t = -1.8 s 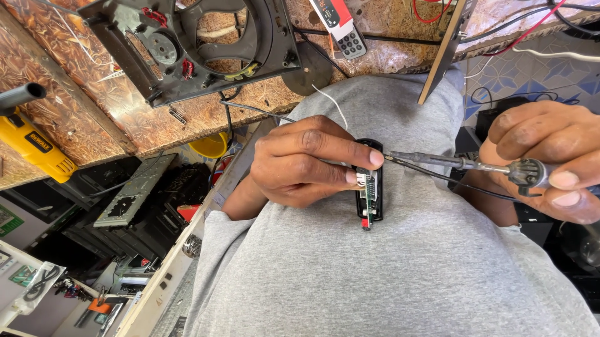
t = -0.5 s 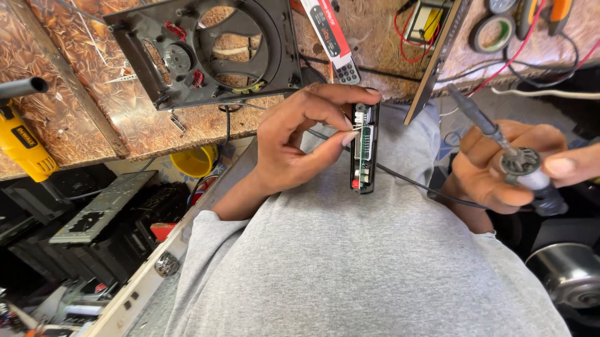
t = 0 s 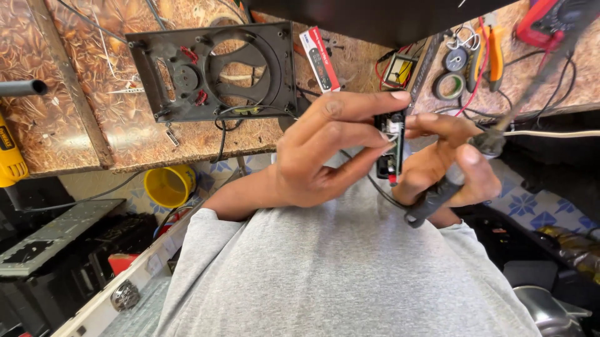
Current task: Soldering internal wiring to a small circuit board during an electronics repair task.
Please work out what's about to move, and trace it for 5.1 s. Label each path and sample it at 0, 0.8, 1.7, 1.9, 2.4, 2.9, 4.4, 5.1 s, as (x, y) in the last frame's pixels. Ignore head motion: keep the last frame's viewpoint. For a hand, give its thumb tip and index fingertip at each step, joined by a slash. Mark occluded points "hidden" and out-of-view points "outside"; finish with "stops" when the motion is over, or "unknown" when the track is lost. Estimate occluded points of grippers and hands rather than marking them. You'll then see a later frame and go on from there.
grey soldering iron: (489, 144) (570, 143) outside outside outside outside (564, 149) (552, 157)
green circuit board with black faceplate: (392, 145) (462, 135) (488, 116) (501, 115) (522, 106) (519, 101) (471, 123) (468, 124)
white two-strand wire: (386, 139) (426, 149) (414, 124) (390, 117) (362, 101) (367, 100) (370, 126) (408, 119)
left hand: (389, 141)/(383, 139) (411, 146)/(425, 142) (407, 130)/(408, 126) (387, 120)/(385, 117) (331, 102)/(320, 100) (305, 99)/(295, 107) (274, 133)/(282, 118) (387, 131)/(405, 88)
right hand: (427, 175)/(473, 156) (475, 167)/(554, 163) (487, 148)/(577, 150) (500, 145)/(589, 149) (518, 139)/outside (519, 141)/outside (471, 155)/(537, 156) (467, 153)/(525, 165)

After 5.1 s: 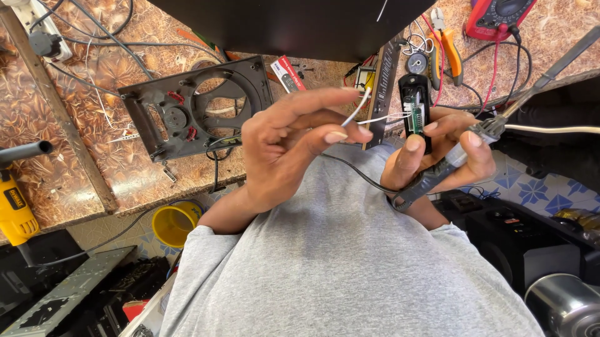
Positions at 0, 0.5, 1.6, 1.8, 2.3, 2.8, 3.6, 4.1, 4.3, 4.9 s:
grey soldering iron: (490, 129) (429, 152) (417, 92) (412, 101) (413, 121) (414, 128) (409, 130) (417, 127) (410, 132) (405, 127)
green circuit board with black faceplate: (415, 114) (378, 138) hidden hidden hidden hidden hidden hidden hidden hidden
white two-strand wire: (356, 117) (357, 138) (336, 146) (335, 152) (345, 154) (348, 150) (345, 144) hidden hidden hidden
left hand: (339, 130)/(350, 92) (340, 141)/(348, 143) (314, 153)/(326, 155) (318, 156)/(330, 161) (332, 161)/(341, 157) (337, 153)/(343, 145) (335, 147)/(340, 143) (335, 142)/(340, 140) stops
right hand: (423, 140)/(469, 140) (381, 176)/(411, 163) (352, 140)/(382, 117) (352, 146)/(391, 130) (355, 151)/(380, 145) (352, 156)/(387, 150) (344, 148)/(374, 155) (349, 146)/(378, 149) (346, 144)/(376, 156) (358, 138)/(366, 150)

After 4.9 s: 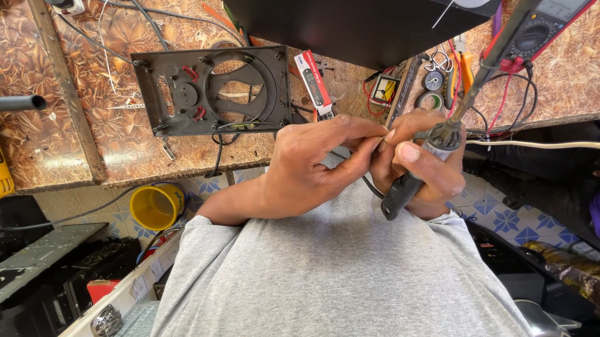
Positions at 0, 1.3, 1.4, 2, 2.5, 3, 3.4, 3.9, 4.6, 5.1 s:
grey soldering iron: (445, 137) (435, 135) (432, 129) (431, 134) (439, 130) (455, 145) (468, 147) (506, 148) (383, 152) (392, 141)
green circuit board with black faceplate: hidden (342, 102) (337, 106) (331, 127) (331, 156) (329, 146) (327, 138) (325, 129) (303, 176) (331, 181)
white two-strand wire: hidden hidden hidden (366, 134) (366, 126) (371, 124) (366, 129) (381, 132) (173, 112) (226, 85)
left hand: (374, 140)/(380, 136) (377, 133)/(381, 130) (377, 132)/(380, 130) (327, 98)/(339, 101) (363, 131)/(372, 121) (349, 105)/(360, 110) (337, 100)/(338, 106) (361, 138)/(366, 135) (182, 131)/(212, 151) (215, 56)/(232, 84)
right hand: (392, 142)/(405, 153) (393, 139)/(396, 135) (389, 128)/(396, 139) (384, 132)/(397, 151) (394, 126)/(409, 136) (402, 138)/(418, 147) (398, 139)/(412, 145) (427, 137)/(444, 154) (323, 179)/(355, 166) (362, 158)/(347, 134)

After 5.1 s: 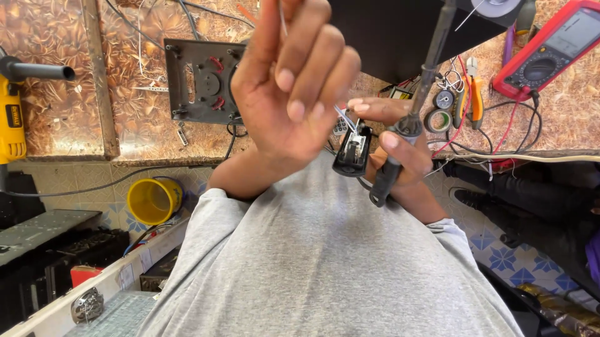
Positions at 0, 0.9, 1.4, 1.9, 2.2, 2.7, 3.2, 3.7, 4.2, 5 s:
grey soldering iron: (410, 127) (436, 100) (396, 117) (397, 118) (408, 111) (418, 109) (442, 71) (436, 51) (432, 47) (430, 43)
green circuit board with black faceplate: (353, 150) (362, 98) (340, 119) (341, 123) (355, 114) (348, 100) (357, 121) stops
white two-strand wire: (283, 28) (312, 23) (258, 36) (261, 46) (224, 61) (234, 83) (251, 75) (263, 98) (256, 75) (261, 93)
left hand: (275, 5)/(294, 20) (318, 42)/(341, 54) (245, 14)/(297, 17) (283, 51)/(323, 52) (313, 82)/(328, 70) (334, 88)/(339, 68) (336, 96)/(336, 77) (334, 99)/(335, 72) (334, 101)/(335, 66) (329, 95)/(335, 67)
right hand: (379, 141)/(367, 118) (385, 104)/(406, 112) (363, 123)/(371, 124) (360, 137)/(374, 130) (374, 143)/(388, 124) (350, 144)/(391, 120) (377, 128)/(429, 95) (387, 119)/(434, 79) (389, 116)/(431, 73) (393, 115)/(430, 70)

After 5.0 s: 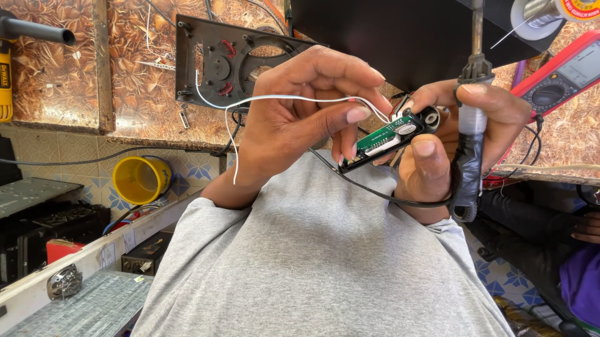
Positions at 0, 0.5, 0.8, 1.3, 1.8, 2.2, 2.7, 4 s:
grey soldering iron: (476, 71) (472, 68) (470, 67) (494, 87) (490, 101) (490, 103) (494, 102) (469, 93)
green circuit board with black faceplate: (389, 138) (387, 136) (386, 136) (394, 123) (395, 121) (395, 120) (397, 121) (377, 128)
white two-strand wire: (295, 97) (294, 93) (295, 92) (328, 42) (382, 37) (393, 39) (392, 39) (308, 27)
left hand: (366, 109)/(375, 81) (367, 107)/(375, 82) (371, 105)/(375, 81) (378, 103)/(374, 96) (383, 111)/(386, 99) (384, 108)/(386, 99) (382, 112)/(387, 100) (370, 115)/(372, 115)
right hand: (426, 136)/(470, 96) (424, 133)/(469, 93) (424, 133)/(466, 91) (418, 134)/(478, 108) (418, 131)/(468, 114) (406, 135)/(468, 119) (414, 139)/(470, 122) (402, 138)/(451, 119)

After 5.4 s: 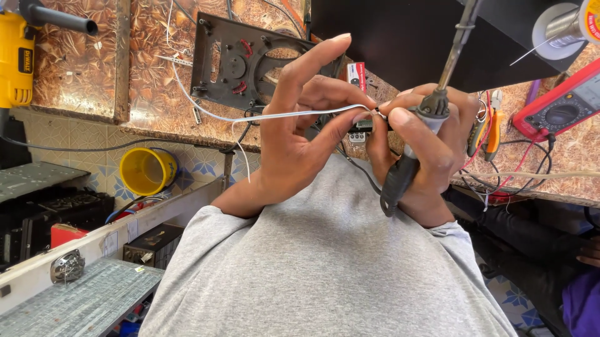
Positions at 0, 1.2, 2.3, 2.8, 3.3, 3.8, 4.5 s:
grey soldering iron: (435, 106) (440, 102) (391, 95) (388, 82) (360, 96) (275, 92) (166, 55)
green circuit board with black faceplate: (367, 122) (377, 126) (348, 115) (347, 115) (329, 119) (246, 99) (151, 102)
white two-strand wire: (291, 114) (300, 151) (300, 157) (301, 155) (290, 168) (238, 160) (107, 84)
left hand: (364, 111)/(339, 43) (358, 124)/(364, 51) (348, 100)/(348, 100) (345, 103)/(347, 94) (321, 108)/(320, 108) (248, 102)/(249, 105) (156, 92)/(166, 85)
right hand: (382, 109)/(401, 122) (394, 119)/(406, 118) (367, 105)/(361, 110) (362, 91)/(361, 100) (350, 110)/(337, 113) (251, 111)/(253, 108) (148, 87)/(165, 80)

